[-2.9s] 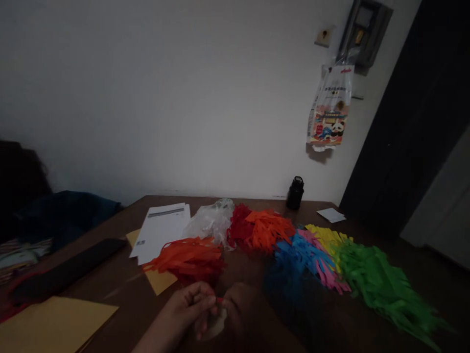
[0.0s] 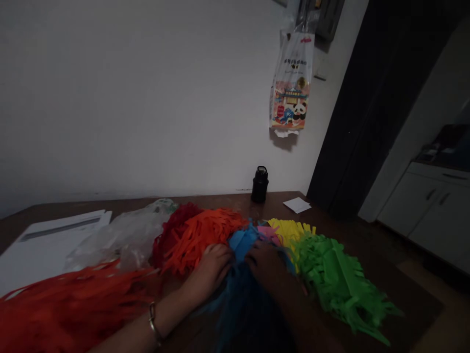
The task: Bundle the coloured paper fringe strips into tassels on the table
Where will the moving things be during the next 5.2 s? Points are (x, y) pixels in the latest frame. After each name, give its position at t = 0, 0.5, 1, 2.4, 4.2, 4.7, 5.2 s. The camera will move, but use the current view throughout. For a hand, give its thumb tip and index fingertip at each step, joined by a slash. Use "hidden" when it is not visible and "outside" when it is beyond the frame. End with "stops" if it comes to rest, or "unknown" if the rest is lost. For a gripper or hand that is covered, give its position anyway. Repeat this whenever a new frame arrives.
blue paper fringe strip: (245, 263) (243, 263) (242, 261) (238, 257) hidden outside outside
left hand: (231, 262)/(237, 265) (229, 264)/(237, 265) (227, 264)/(234, 243) (234, 256)/(231, 237) unknown
right hand: (247, 259)/(245, 262) (248, 257)/(248, 258) (251, 253)/(249, 256) (243, 234)/(233, 223) unknown

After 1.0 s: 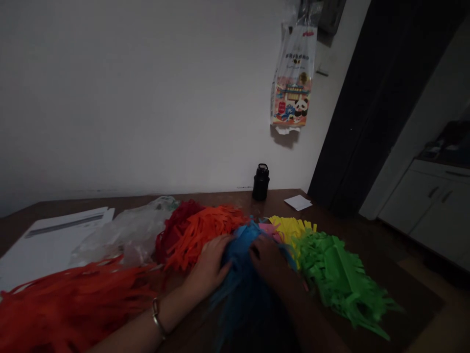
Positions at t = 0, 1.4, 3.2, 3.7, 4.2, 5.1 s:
blue paper fringe strip: (244, 257) (240, 253) hidden outside outside outside
left hand: (229, 260)/(235, 240) (236, 252)/(233, 234) unknown
right hand: (252, 249)/(250, 253) (244, 231)/(234, 220) unknown

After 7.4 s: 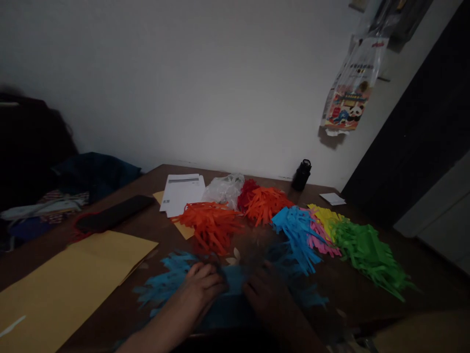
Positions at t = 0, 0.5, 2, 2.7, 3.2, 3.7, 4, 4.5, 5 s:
left hand: (223, 293)/(234, 292) (220, 291)/(224, 294) (224, 281)/(222, 286) (228, 287)/(233, 290) (219, 283)/(228, 288) (229, 305)/(230, 315) (229, 284)/(240, 285) (227, 283)/(226, 294) (226, 276)/(232, 272)
right hand: (249, 291)/(245, 293) (259, 282)/(257, 288) (267, 284)/(264, 291) (240, 283)/(241, 288) (249, 283)/(243, 285) (253, 271)/(249, 277) (245, 276)/(244, 283) (254, 285)/(257, 294) (259, 280)/(256, 280)

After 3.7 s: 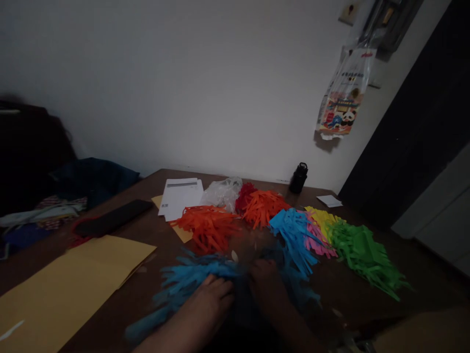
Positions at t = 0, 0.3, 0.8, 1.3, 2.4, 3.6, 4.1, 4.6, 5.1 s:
blue paper fringe strip: (236, 286) (235, 288) (237, 287) (238, 287) (221, 283) hidden hidden (238, 262) (235, 266)
left hand: (226, 308)/(228, 318) (226, 287)/(237, 288) (224, 286)/(223, 297) (223, 279)/(230, 276) (240, 259)/(232, 265) (227, 203)/(224, 204) (229, 198)/(226, 197) (235, 235)/(234, 236) (236, 242)/(232, 244)
right hand: (250, 274)/(247, 280) (242, 279)/(241, 286) (251, 288)/(254, 296) (256, 282)/(254, 283) (247, 255)/(242, 260) unknown

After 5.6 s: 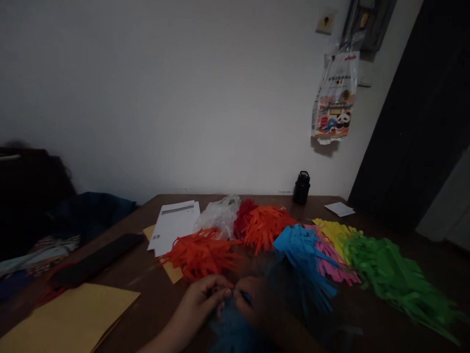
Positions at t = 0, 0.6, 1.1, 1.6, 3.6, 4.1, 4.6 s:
blue paper fringe strip: (232, 319) (231, 319) (232, 321) (233, 332) (208, 264) stops
blue paper fringe strip: (301, 254) (301, 254) (301, 254) (301, 254) (246, 352) outside outside
left hand: (233, 290)/(231, 296) (234, 290)/(231, 296) (226, 290)/(229, 297) (223, 296)/(222, 307) outside outside unknown
right hand: (237, 295)/(237, 305) (237, 294)/(236, 305) (238, 294)/(237, 302) (236, 298)/(232, 302) outside/(277, 316) outside outside

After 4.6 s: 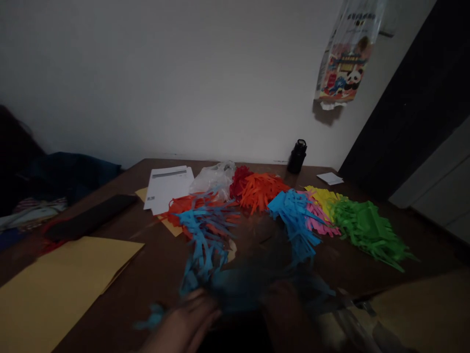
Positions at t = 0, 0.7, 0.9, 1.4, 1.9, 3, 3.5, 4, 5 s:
blue paper fringe strip: (239, 289) (239, 282) (232, 286) (231, 283) (235, 288) (228, 290) (227, 292) (234, 293) (230, 322)
right hand: (271, 301)/(256, 304) (265, 265)/(258, 268) (243, 293)/(247, 307) (241, 294)/(240, 303) (267, 281)/(263, 290) (241, 295)/(239, 299) (238, 289)/(237, 297) (269, 284)/(263, 291) (255, 312)/(251, 325)

